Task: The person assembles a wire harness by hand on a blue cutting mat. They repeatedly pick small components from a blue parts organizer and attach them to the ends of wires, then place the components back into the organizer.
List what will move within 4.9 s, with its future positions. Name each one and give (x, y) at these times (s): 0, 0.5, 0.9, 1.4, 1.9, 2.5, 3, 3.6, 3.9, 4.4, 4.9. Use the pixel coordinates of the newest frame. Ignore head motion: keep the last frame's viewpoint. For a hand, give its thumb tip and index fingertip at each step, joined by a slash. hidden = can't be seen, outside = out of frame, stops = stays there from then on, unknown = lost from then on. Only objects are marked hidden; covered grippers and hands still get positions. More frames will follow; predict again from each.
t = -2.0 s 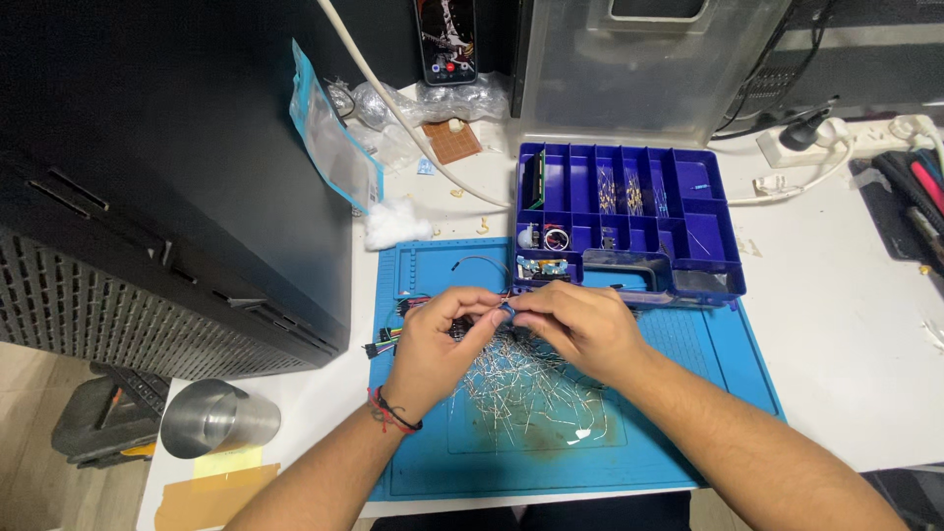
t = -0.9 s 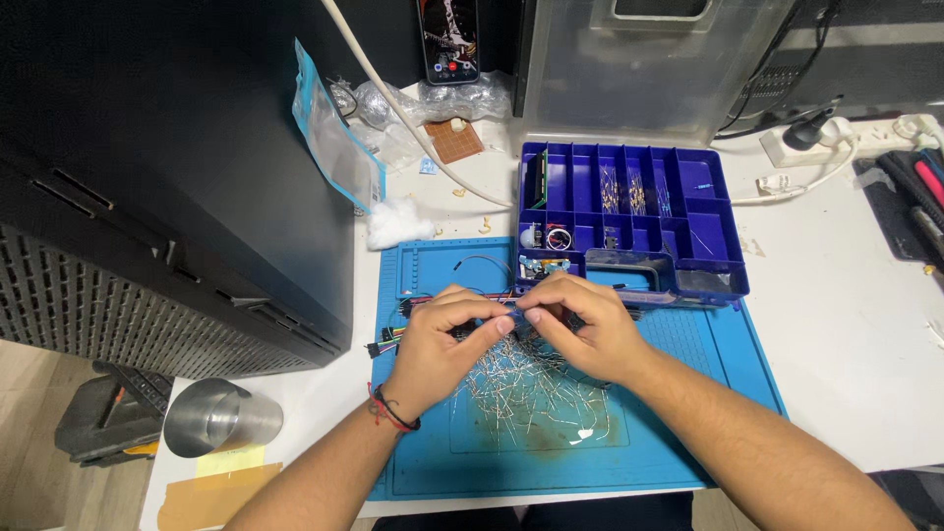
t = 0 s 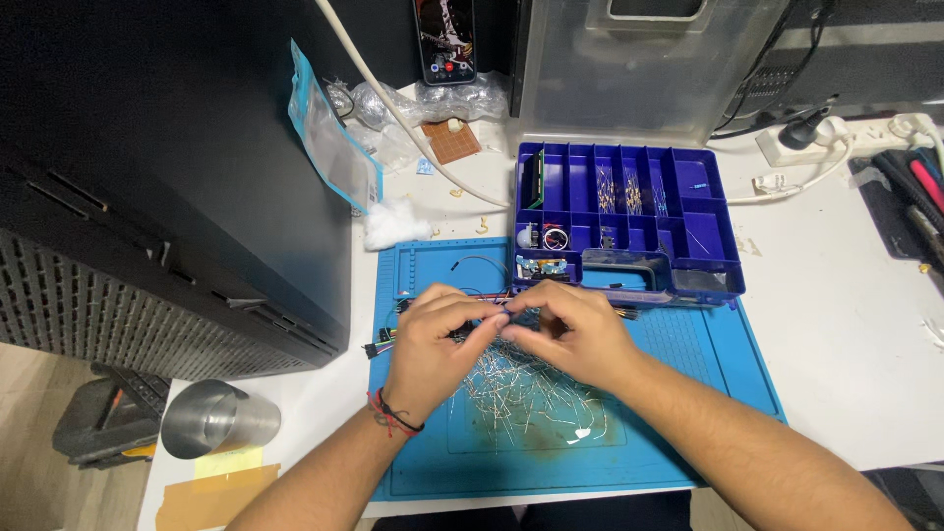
blue jumper wire: (506, 313) (504, 305) (500, 306) (503, 308) (520, 274) hidden hidden hidden hidden hidden hidden
left hand: (499, 316)/(504, 309) (503, 316)/(504, 310) (501, 314)/(501, 304) (505, 312)/(506, 307) (503, 311)/(502, 283) (481, 300)/(486, 289) (433, 293)/(457, 276) (493, 340)/(490, 322) (481, 325)/(476, 321) (475, 324)/(474, 310) (489, 319)/(483, 301)
right hand: (513, 328)/(512, 310) (529, 309)/(513, 307) (508, 324)/(506, 304) (514, 311)/(502, 307) (538, 284)/(526, 280) (573, 230)/(557, 212) (560, 251)/(549, 211) (545, 288)/(536, 259) (522, 297)/(518, 275) (530, 296)/(547, 295) (540, 290)/(544, 297)

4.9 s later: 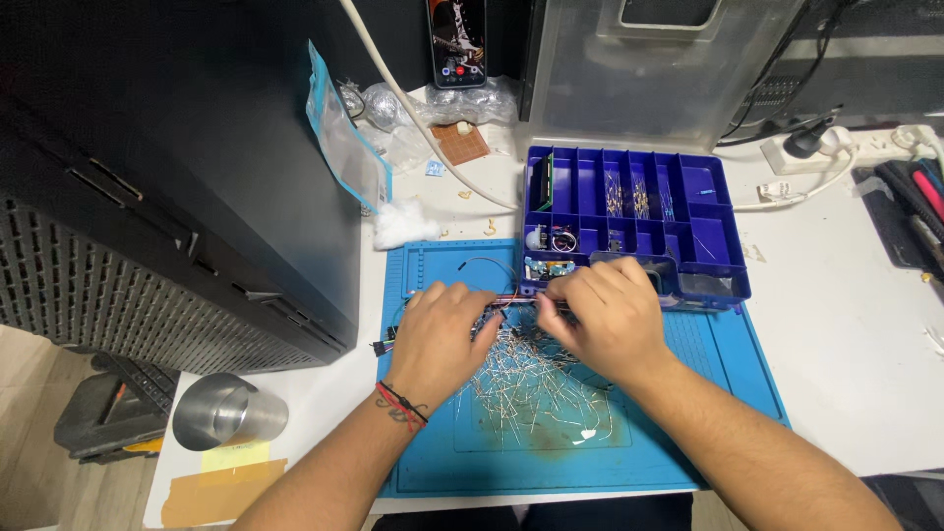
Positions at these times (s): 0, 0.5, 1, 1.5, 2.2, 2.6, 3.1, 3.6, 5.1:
blue jumper wire: (497, 311) (506, 286) (512, 268) (545, 302) (467, 275) (480, 309) (565, 315) (496, 300) (524, 330)
thin tan jumper wire with black tip: (487, 260) (470, 260) (450, 261) stops
left hand: (497, 318)/(491, 300) (482, 289)/(496, 284) (470, 284)/(480, 276) (515, 340)/(541, 326) (466, 288)/(477, 265) (459, 281)/(471, 259) (523, 338)/(542, 338) (498, 315)/(510, 291) (517, 338)/(521, 326)
right hand: (549, 289)/(553, 296) (541, 304)/(542, 306) (560, 274)/(557, 270) (575, 259)/(574, 254) (512, 358)/(528, 358) (535, 380)/(538, 377) (607, 289)/(601, 295) (515, 331)/(527, 335) (534, 329)/(533, 326)

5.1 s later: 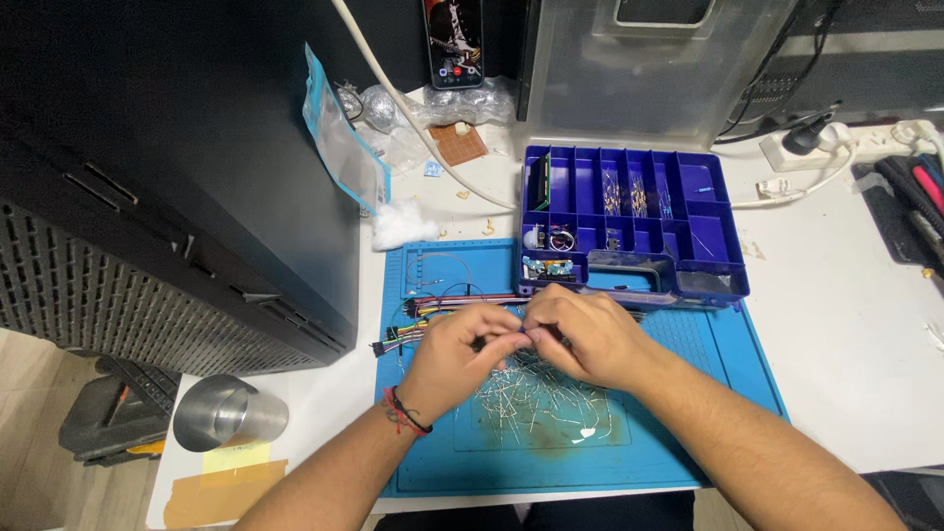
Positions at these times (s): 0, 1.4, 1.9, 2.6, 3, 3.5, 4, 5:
blue jumper wire: (522, 330) (517, 316) (519, 314) (520, 313) (521, 314) (516, 313) stops
left hand: (515, 338)/(519, 326) (514, 320)/(515, 311) (508, 314)/(515, 298) (511, 316)/(523, 303) (512, 323)/(518, 313) (512, 318)/(504, 309) (513, 315)/(509, 307) (513, 319)/(511, 302)
right hand: (532, 329)/(531, 326) (524, 311)/(522, 312) (528, 318)/(536, 320) (528, 309)/(528, 310) (531, 305)/(527, 311) (530, 311)/(512, 299) (520, 318)/(517, 298) (533, 305)/(520, 307)

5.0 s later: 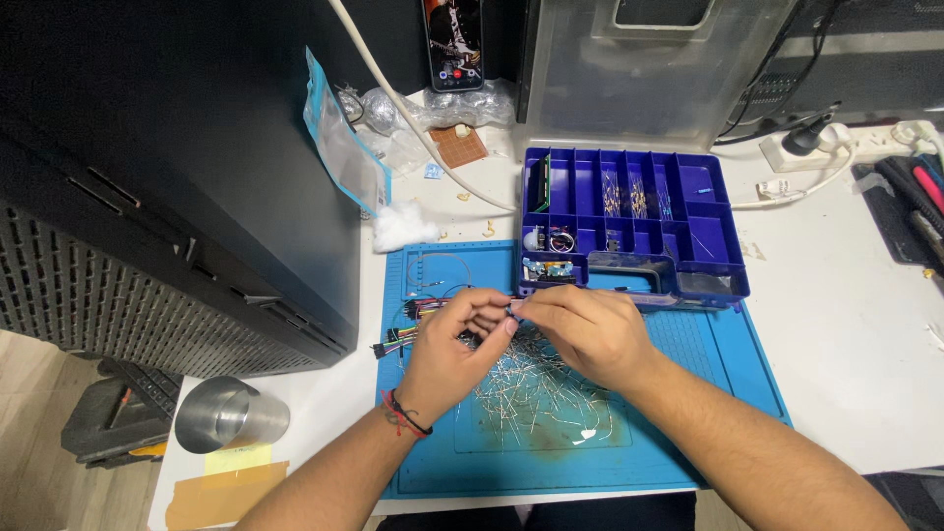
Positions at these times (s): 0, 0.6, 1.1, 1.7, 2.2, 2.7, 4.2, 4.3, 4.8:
blue jumper wire: (513, 311) (571, 236) (560, 239) hidden hidden (561, 239) stops
left hand: (513, 320)/(511, 303) (492, 310)/(486, 276) (493, 310)/(490, 281) (492, 309)/(490, 285) (496, 317)/(511, 310) (498, 342)/(507, 336) (485, 330)/(496, 311) (486, 328)/(495, 311) (491, 326)/(495, 312)
right hand: (533, 306)/(520, 308) (591, 233)/(581, 229) (568, 245)/(562, 232) (542, 278)/(556, 242) (540, 282)/(554, 228) (533, 335)/(542, 332) (527, 330)/(526, 317) (526, 329)/(526, 312) (538, 329)/(526, 321)

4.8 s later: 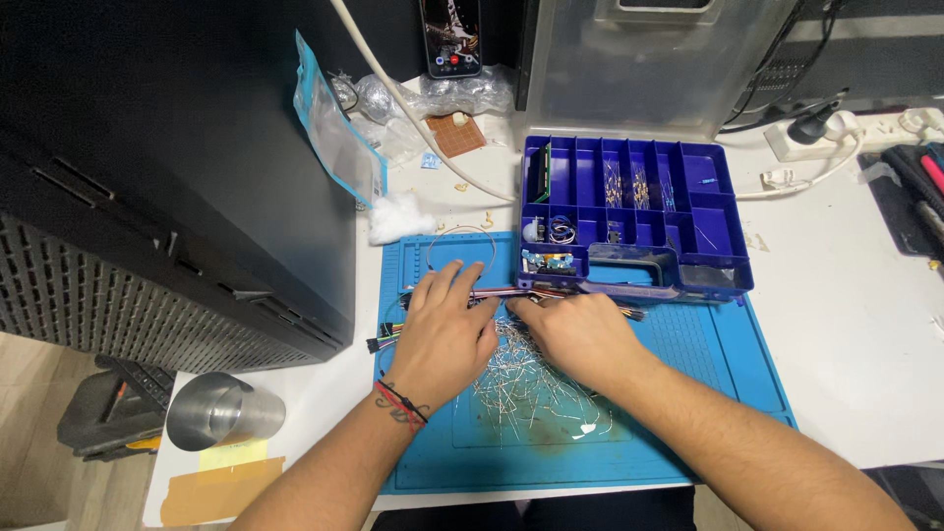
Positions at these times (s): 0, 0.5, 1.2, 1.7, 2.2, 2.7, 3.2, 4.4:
left hand: (489, 319)/(493, 306) (494, 334)/(501, 329) (493, 320)/(490, 311) (495, 321)/(491, 311) (482, 318)/(493, 305) (479, 320)/(493, 313) (481, 317)/(493, 311) (480, 334)/(483, 330)

